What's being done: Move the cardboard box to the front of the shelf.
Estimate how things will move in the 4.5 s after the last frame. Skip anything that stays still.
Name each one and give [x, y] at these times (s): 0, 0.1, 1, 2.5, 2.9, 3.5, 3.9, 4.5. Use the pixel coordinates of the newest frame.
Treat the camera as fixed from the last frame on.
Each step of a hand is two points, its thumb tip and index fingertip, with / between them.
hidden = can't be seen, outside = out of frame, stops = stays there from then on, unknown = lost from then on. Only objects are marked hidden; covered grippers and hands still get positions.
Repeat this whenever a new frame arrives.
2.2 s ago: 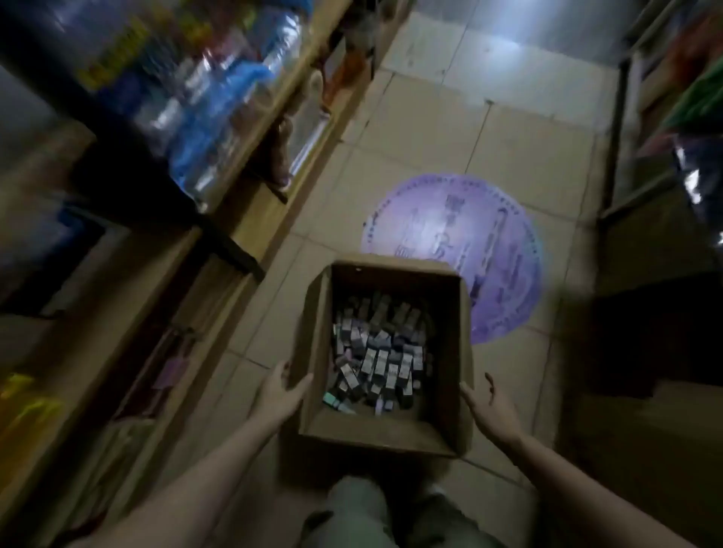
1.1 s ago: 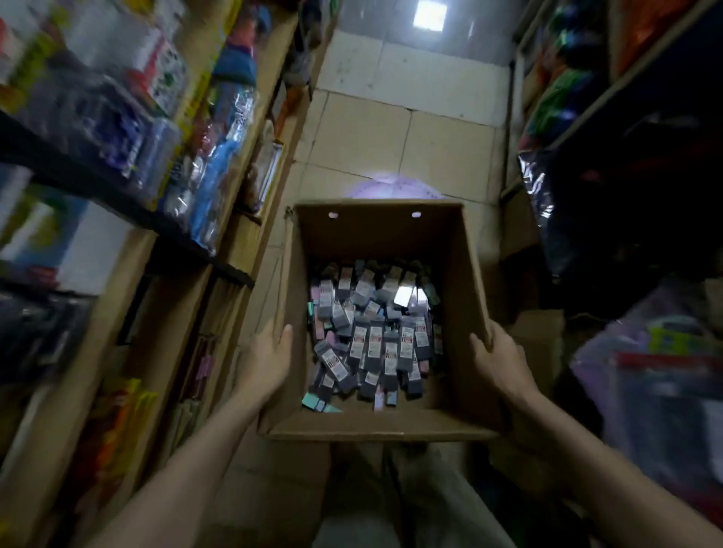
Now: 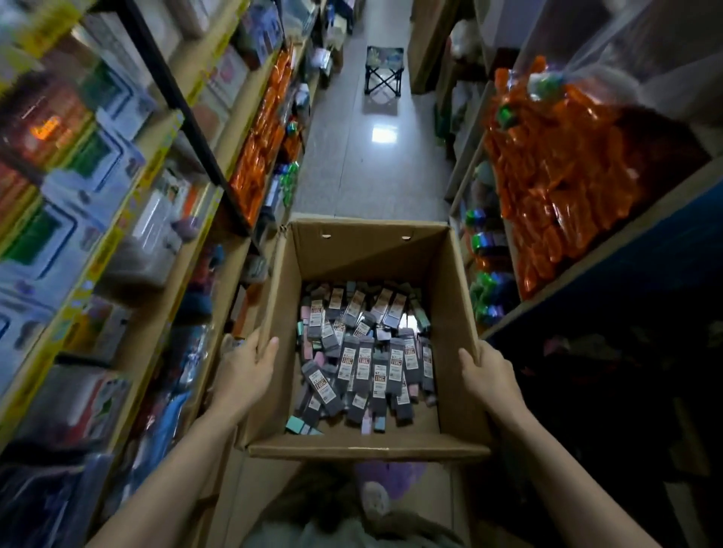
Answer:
open cardboard box: [367, 341] [366, 296] [389, 66] outside outside outside outside outside
left hand: [274, 336]/[274, 338] [284, 287]/[286, 291] [340, 54]/[336, 62] outside outside outside outside outside
right hand: [462, 348]/[460, 349] [454, 303]/[452, 307] [445, 65]/[448, 73] outside outside outside outside outside

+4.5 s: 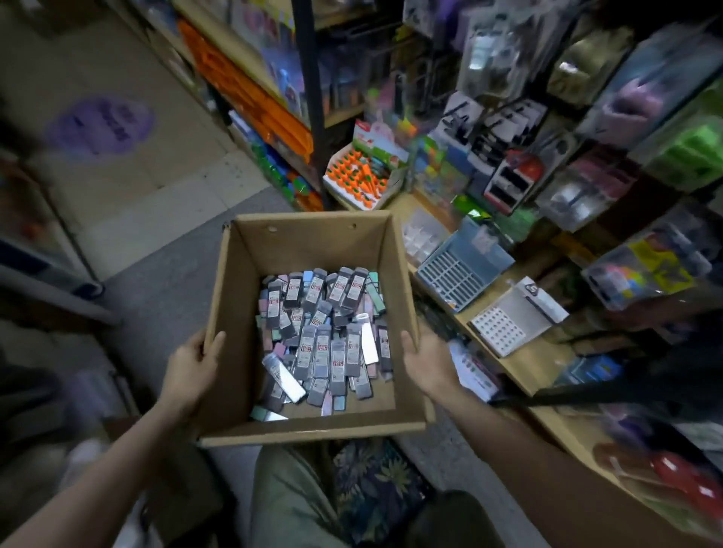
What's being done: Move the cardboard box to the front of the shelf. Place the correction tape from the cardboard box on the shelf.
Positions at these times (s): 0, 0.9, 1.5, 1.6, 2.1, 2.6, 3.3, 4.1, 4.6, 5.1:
open cardboard box: [314, 331] [341, 337] [347, 355] [349, 358] [345, 352] stops
pair of grey labelled cases: hidden hidden hidden [327, 355] [322, 347] [323, 348] [344, 343] [331, 337] [341, 318] [387, 299]
slim mint green case: hidden [369, 318] [369, 318] [369, 318] [369, 318] [369, 318] [366, 318] [364, 319] [366, 315] [413, 307]
left hand: [224, 332]/[225, 333] [296, 344]/[297, 344] [306, 366]/[302, 364] [305, 366]/[300, 365] [329, 349]/[320, 346] [328, 349]/[320, 351] [348, 343]/[346, 339] [334, 341]/[332, 339] [344, 323]/[342, 313] [390, 300]/[393, 290]
right hand: [404, 329]/[408, 323] [382, 330]/[383, 329] [385, 344]/[391, 332] [386, 348]/[394, 337] [355, 351]/[360, 334] [360, 348]/[360, 343] [347, 336]/[349, 330] [361, 326]/[363, 315] [365, 321]/[369, 299] [414, 300]/[426, 295]

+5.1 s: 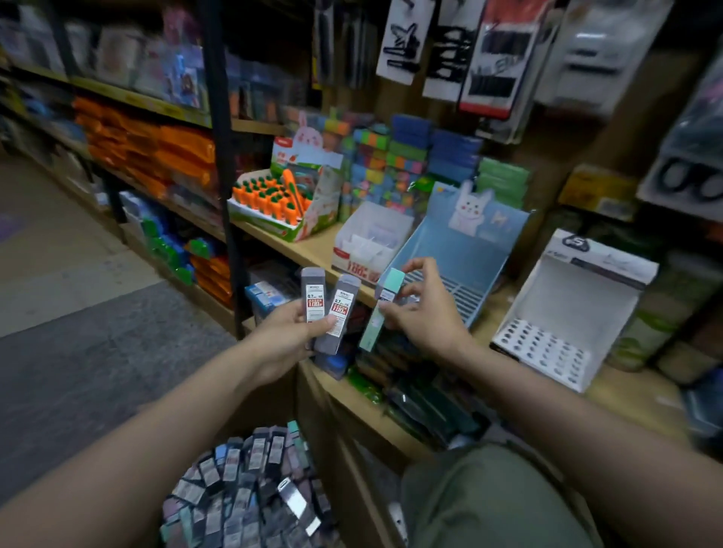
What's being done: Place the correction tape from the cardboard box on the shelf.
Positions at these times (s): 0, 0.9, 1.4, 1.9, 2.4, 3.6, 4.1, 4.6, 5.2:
pair of grey labelled cases: [328, 307] [323, 277] [333, 277] [338, 267] [333, 259] [362, 226] stops
slim mint green case: [382, 308] [422, 241] stops
left hand: [335, 321]/[338, 308] [330, 285]/[336, 277] [340, 284]/[345, 275] [345, 273]/[352, 263] [342, 279]/[349, 271] [349, 244]/[348, 231] [351, 241]/[337, 230] [234, 497]/[231, 490] outside
right hand: [380, 302]/[401, 275] [424, 232]/[427, 219] [423, 240]/[425, 228] [352, 253]/[352, 247] [335, 236]/[331, 234] [363, 208]/[368, 202] [369, 210]/[371, 200] [279, 453]/[275, 456] [265, 509]/[268, 497]

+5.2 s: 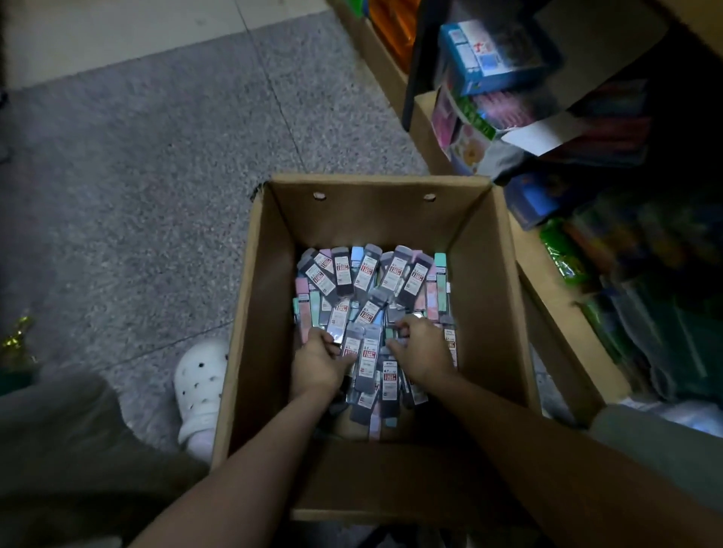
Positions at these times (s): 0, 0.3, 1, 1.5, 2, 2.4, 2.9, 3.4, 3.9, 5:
grey labelled case: [338, 320] [337, 319] [344, 320] [345, 319] [347, 307] [339, 296] [356, 248] outside outside outside
slim pink case: [432, 296] [432, 296] [426, 275] [409, 286] [365, 323] [352, 307] [391, 293] hidden outside outside
slim pink and peach case: hidden hidden [417, 279] [416, 279] [415, 278] [414, 278] [430, 253] outside hidden outside
left hand: [356, 357]/[334, 348] [343, 345]/[339, 344] [343, 319]/[344, 314] [349, 314]/[347, 306] [370, 305]/[358, 296] [359, 295]/[349, 287] [388, 257]/[380, 247] outside outside outside
right hand: [389, 337]/[395, 326] [397, 303]/[417, 270] [418, 298]/[435, 278] [406, 298]/[412, 286] [380, 318]/[380, 291] [406, 280]/[418, 275] [424, 267]/[422, 239] outside unknown

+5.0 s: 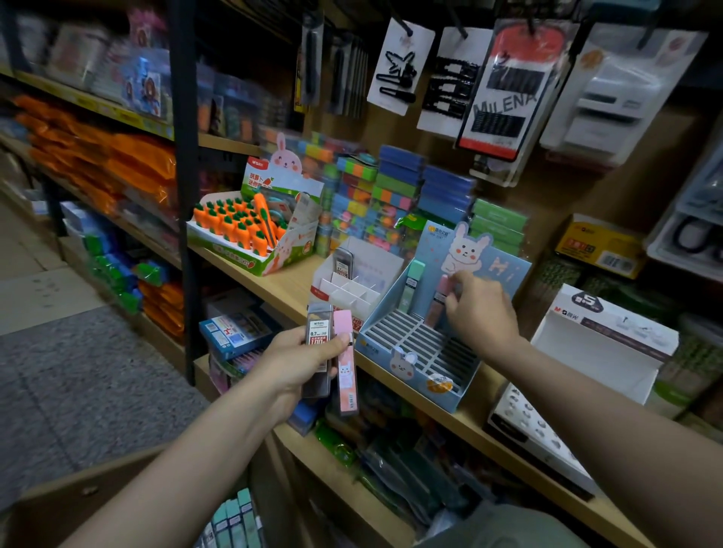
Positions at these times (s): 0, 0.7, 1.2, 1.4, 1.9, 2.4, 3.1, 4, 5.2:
grey labelled case: [319, 345] [334, 334] [333, 339] [335, 342] [334, 347] [336, 344] [357, 233] [346, 263] [349, 263]
slim pink case: [345, 362] [438, 295] [453, 307] [451, 306] [451, 309] [449, 311] stops
left hand: [347, 336]/[348, 336] [351, 319]/[360, 323] [350, 326]/[357, 328] [353, 329]/[359, 328] [352, 333]/[357, 331] [357, 331]/[361, 331] [330, 292]/[320, 262] [340, 316]/[337, 273] outside
right hand: [449, 285]/[450, 282] [443, 278]/[451, 267] [463, 289]/[469, 283] [459, 286]/[463, 278] [459, 285]/[462, 277] [449, 300]/[460, 282] [363, 214]/[369, 210] [346, 248]/[356, 237] [219, 492]/[205, 492]

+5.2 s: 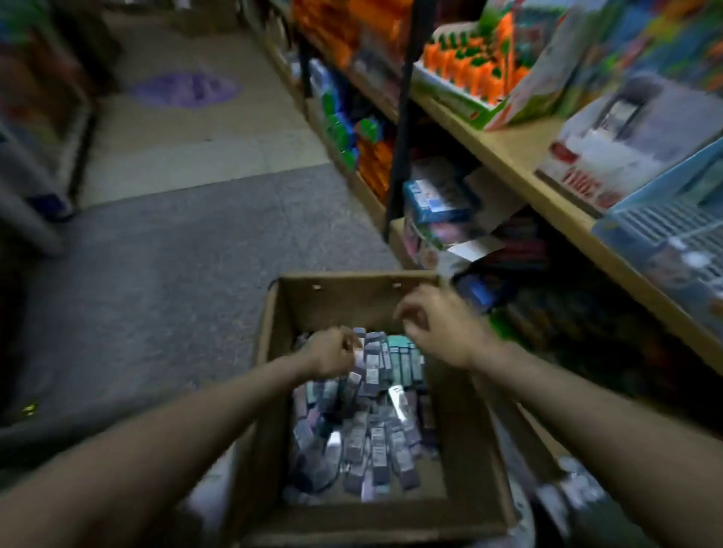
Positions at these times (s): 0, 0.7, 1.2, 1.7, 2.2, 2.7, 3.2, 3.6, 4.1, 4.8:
grey labelled case: hidden [339, 393] [334, 390] [354, 371] [363, 373] [381, 306] [579, 238] [624, 201] [623, 224] [620, 224]
slim mint green case: [404, 362] [404, 362] [404, 362] [404, 358] [404, 361] [414, 312] [695, 210] outside outside outside
left hand: [352, 355]/[355, 351] [339, 394]/[324, 383] [347, 402]/[327, 393] [359, 389]/[354, 381] [369, 388]/[364, 380] [390, 335]/[378, 273] [594, 266]/[601, 178] [635, 214]/[648, 131] [640, 217]/[658, 155] [635, 217]/[657, 151]
right hand: [407, 320]/[396, 316] [387, 378]/[399, 351] [391, 389]/[396, 371] [405, 377]/[405, 357] [403, 381]/[402, 364] [404, 325]/[412, 270] [692, 193]/outside outside outside outside

